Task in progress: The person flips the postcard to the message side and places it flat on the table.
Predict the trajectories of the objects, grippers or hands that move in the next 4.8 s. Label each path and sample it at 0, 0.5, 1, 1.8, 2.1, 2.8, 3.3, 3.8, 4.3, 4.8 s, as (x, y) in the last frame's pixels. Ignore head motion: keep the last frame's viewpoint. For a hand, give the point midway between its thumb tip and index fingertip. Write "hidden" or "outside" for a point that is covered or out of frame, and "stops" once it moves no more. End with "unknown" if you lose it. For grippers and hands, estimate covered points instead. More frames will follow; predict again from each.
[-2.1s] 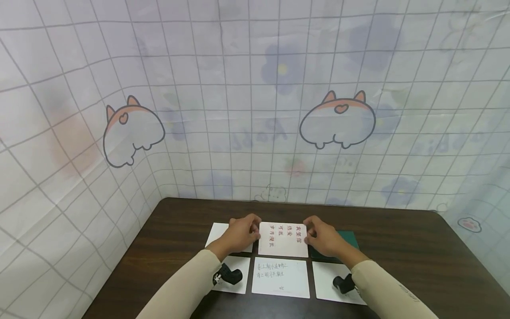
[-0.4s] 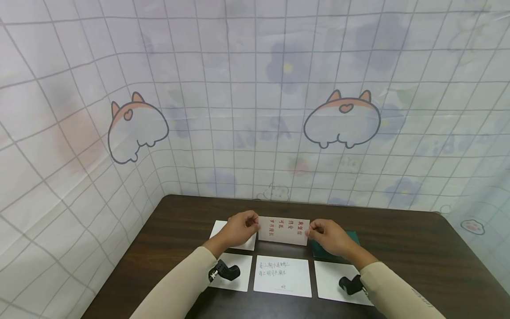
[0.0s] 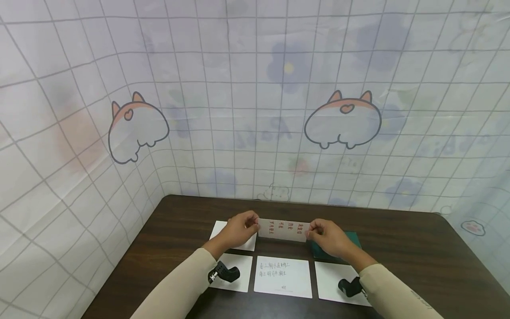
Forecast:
pale pink postcard with red text: (284, 229) (284, 231) (285, 233) (284, 236) (284, 238) (284, 240) stops
left hand: (258, 223) (258, 225) (259, 227) (262, 233) (262, 235) (262, 238) (262, 239) (266, 234) (277, 234) (283, 235)
right hand: (305, 231) (304, 232) (306, 233) (303, 236) (302, 239) (301, 241) (301, 242) (305, 238) (313, 239) (318, 238)

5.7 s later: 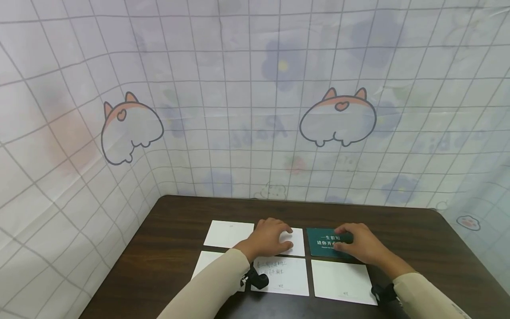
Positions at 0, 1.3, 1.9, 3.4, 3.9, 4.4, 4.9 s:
left hand: (290, 235) (302, 234) (308, 235) (309, 234) (309, 230) (307, 226) (307, 230)
right hand: (330, 236) (345, 237) (349, 238) (348, 239) (349, 233) (352, 230) (357, 233)

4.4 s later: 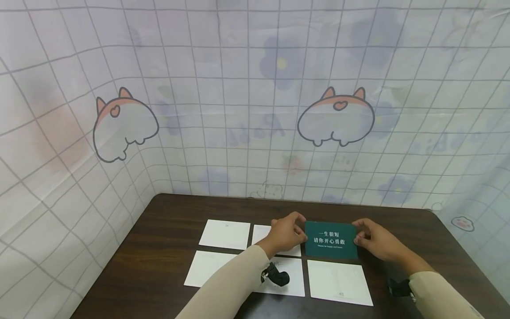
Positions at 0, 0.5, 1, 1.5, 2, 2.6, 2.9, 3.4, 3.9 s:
left hand: (304, 226) (304, 230) (304, 228) (305, 230) (304, 230) (306, 235) (307, 240) (307, 243) (306, 244)
right hand: (349, 230) (353, 233) (354, 234) (351, 234) (352, 236) (350, 239) (349, 242) (348, 245) (347, 247)

